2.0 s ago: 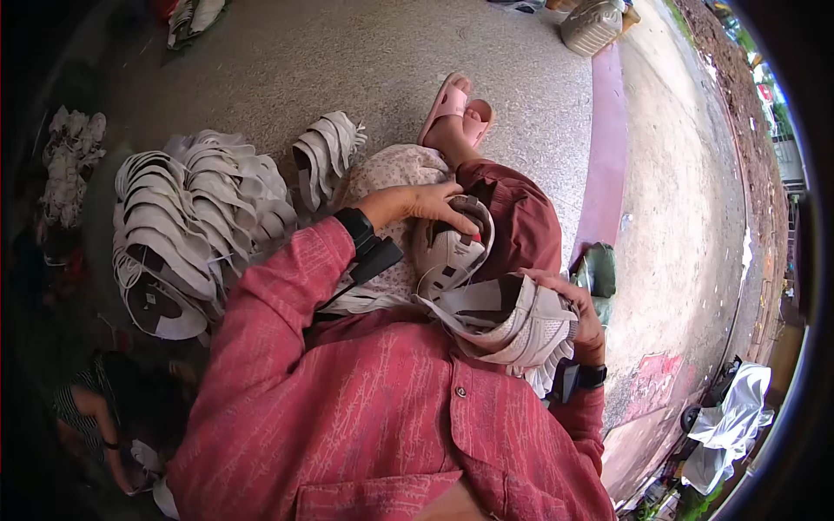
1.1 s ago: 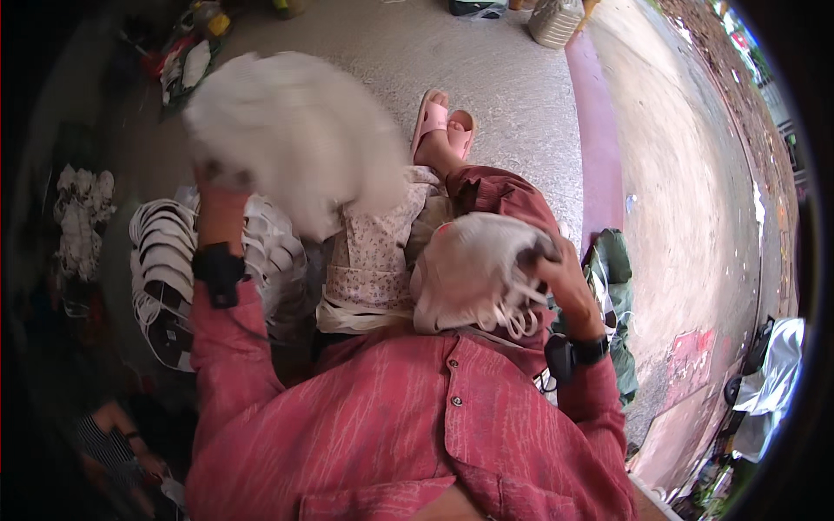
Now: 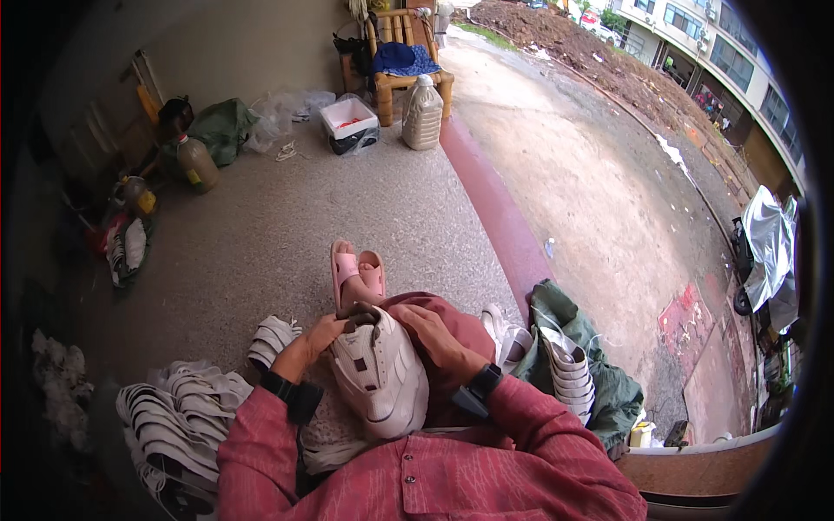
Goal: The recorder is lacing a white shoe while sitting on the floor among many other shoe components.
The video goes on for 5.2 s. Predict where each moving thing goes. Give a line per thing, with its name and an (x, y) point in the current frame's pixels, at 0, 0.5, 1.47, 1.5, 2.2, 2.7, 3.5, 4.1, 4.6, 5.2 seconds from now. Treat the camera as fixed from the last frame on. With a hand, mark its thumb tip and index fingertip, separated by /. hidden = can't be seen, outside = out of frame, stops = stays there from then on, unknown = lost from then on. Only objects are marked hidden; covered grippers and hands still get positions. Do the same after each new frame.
stack of white shoe uppers with brown trim: (378, 371) (387, 375) (391, 383) (390, 385) (392, 385) (386, 375) (377, 374) (380, 377) (384, 379) (381, 386)
flat white shoelace: hidden hidden hidden hidden hidden hidden hidden (443, 429) (505, 385) (401, 399)
left hand: (362, 320)/(372, 314) (380, 322)/(374, 310) (360, 343)/(354, 323) (361, 345)/(355, 325) (363, 338)/(364, 320) (355, 337)/(360, 321) (346, 336)/(351, 317) (352, 338)/(356, 320) (367, 349)/(360, 318) (352, 434)/(366, 448)
right hand: (396, 319)/(384, 312) (403, 319)/(386, 302) (401, 329)/(379, 314) (403, 333)/(382, 316) (374, 351)/(378, 319) (541, 357)/(537, 359) (537, 429)/(536, 426) (469, 430)/(467, 423) (614, 315)/(598, 307) (494, 337)/(493, 352)

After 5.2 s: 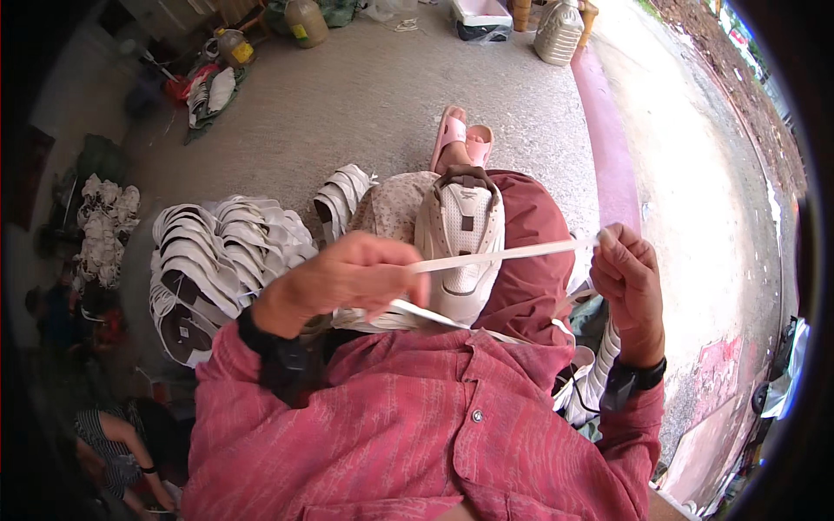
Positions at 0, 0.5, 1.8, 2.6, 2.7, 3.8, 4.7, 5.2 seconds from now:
flat white shoelace: (489, 257) (363, 274) (447, 303) (464, 307) (464, 307) (464, 308) (463, 311) (459, 254)
left hand: (416, 273)/(421, 304) (172, 198)/(172, 217) (290, 185)/(298, 181) (457, 257)/(455, 249) (457, 257)/(455, 248) (456, 257)/(460, 247) (453, 256)/(451, 246) (313, 250)/(295, 245)
right hand: (608, 235)/(601, 252) (552, 345)/(550, 356) (664, 256)/(670, 245) (487, 262)/(488, 255) (485, 264)/(486, 258) (478, 265)/(479, 258) (474, 263)/(473, 253) (499, 274)/(497, 266)

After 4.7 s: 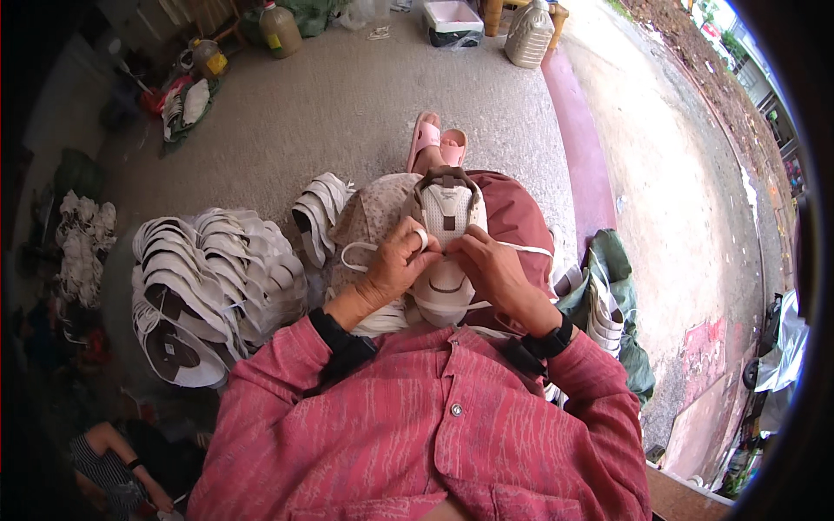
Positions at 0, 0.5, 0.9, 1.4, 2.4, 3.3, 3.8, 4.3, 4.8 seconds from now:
flat white shoelace: (450, 307) (441, 253) (459, 257) (456, 245) (436, 243) (454, 255) (466, 251) (465, 257) (454, 258)
left hand: (436, 255)/(434, 246) (296, 258)/(279, 254) (426, 270)/(415, 268) (247, 227)/(253, 229) (227, 217)/(241, 204) (424, 198)/(419, 175) (462, 240)/(462, 232) (458, 249)/(457, 243) (450, 255)/(450, 245)
right hand: (457, 260)/(455, 250) (482, 270)/(480, 262) (529, 298)/(521, 296) (697, 304)/(697, 296) (620, 247)/(615, 238) (475, 171)/(465, 177) (477, 259)/(477, 261) (475, 257)/(474, 264) (464, 255)/(466, 258)

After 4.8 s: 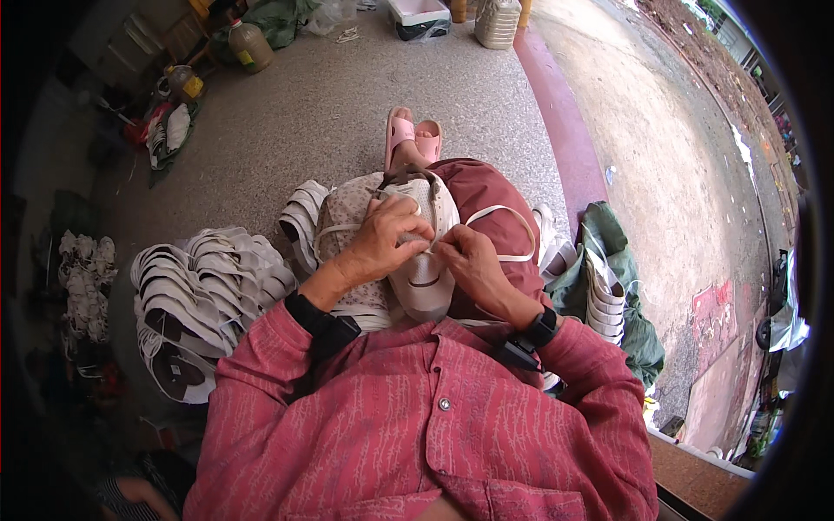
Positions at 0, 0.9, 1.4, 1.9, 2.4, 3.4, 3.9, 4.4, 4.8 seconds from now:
stack of white shoe uppers with brown trim: (422, 250) (417, 250) (414, 249) (406, 242) stops
flat white shoelace: (431, 251) (439, 257) (437, 256) (414, 250) (420, 248) (402, 251) (404, 251) (412, 253) (412, 255)
left hand: (425, 250)/(424, 240) (425, 244)/(427, 235) (429, 238)/(424, 228) (343, 222)/(353, 205) (327, 234)/(342, 219) (384, 261)/(394, 258) (401, 261)/(407, 263) (400, 260)/(398, 266) (401, 251)/(396, 253)
right hand: (441, 247)/(445, 250) (444, 248)/(444, 234) (443, 249)/(449, 231) (443, 252)/(430, 234) (477, 176)/(463, 179) (418, 224)/(408, 231) (407, 244)/(411, 255) (427, 248)/(424, 245) (425, 250)/(425, 245)

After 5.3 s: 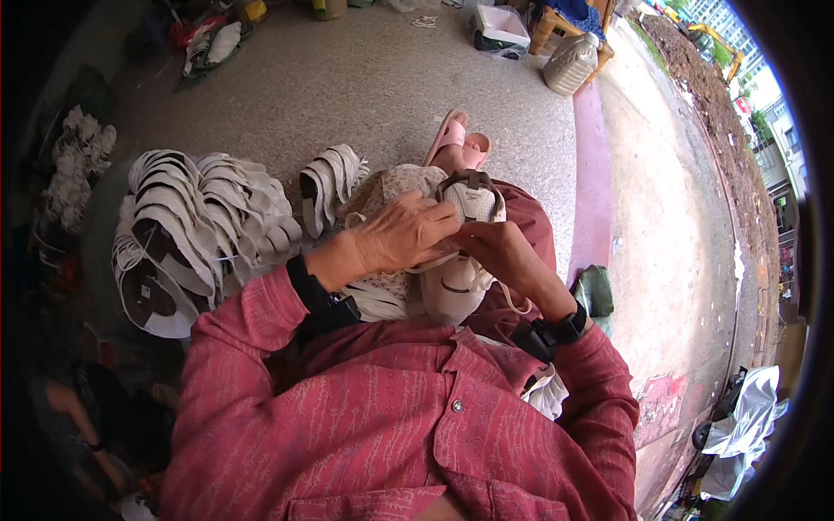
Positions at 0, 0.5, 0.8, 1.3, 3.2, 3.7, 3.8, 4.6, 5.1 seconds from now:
stack of white shoe uppers with brown trim: (459, 250) (457, 251) (462, 251) (467, 246) (459, 238) (471, 238) (466, 237) (467, 244) (468, 246)
flat white shoelace: (440, 260) (443, 255) (446, 256) (483, 260) (486, 262) (526, 235) (532, 231) (482, 241) (476, 245)
left hand: (443, 252)/(450, 226) (446, 246)/(450, 231) (444, 246)/(442, 234) (469, 250)/(475, 221) (450, 315)/(480, 287) (456, 319)/(488, 287) (454, 313)/(480, 289) (459, 253)/(462, 244) (447, 250)/(449, 240)
right hand: (464, 242)/(457, 239) (466, 240)/(457, 236) (457, 244)/(449, 244) (523, 193)/(512, 197) (560, 229)/(549, 221) unknown

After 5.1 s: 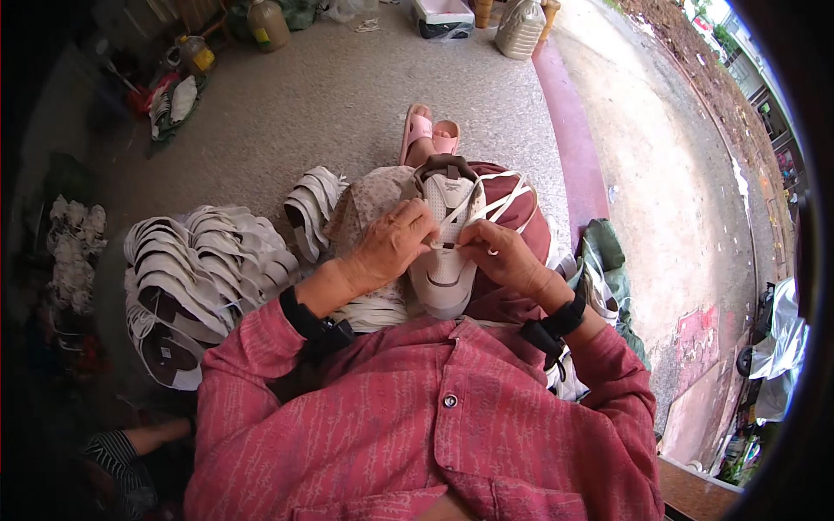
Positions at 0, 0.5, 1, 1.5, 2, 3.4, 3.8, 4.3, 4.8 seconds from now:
flat white shoelace: (456, 234) (457, 232) (445, 230) (463, 227) (472, 222) (469, 232) stops
left hand: (428, 247)/(427, 236) (428, 249)/(434, 244) (416, 245)/(416, 242) (437, 250)/(456, 217) (466, 205)/(466, 181) (440, 230)/(453, 211) (422, 252)/(428, 240) (427, 243)/(424, 237) (434, 251)/(442, 222)
right hand: (470, 251)/(466, 243) (474, 200)/(476, 185) (460, 195)/(463, 188) (469, 250)/(468, 241) (469, 255)/(466, 244) (486, 249)/(484, 235) (477, 264)/(470, 250) (469, 264)/(460, 250) (468, 248)/(473, 245)

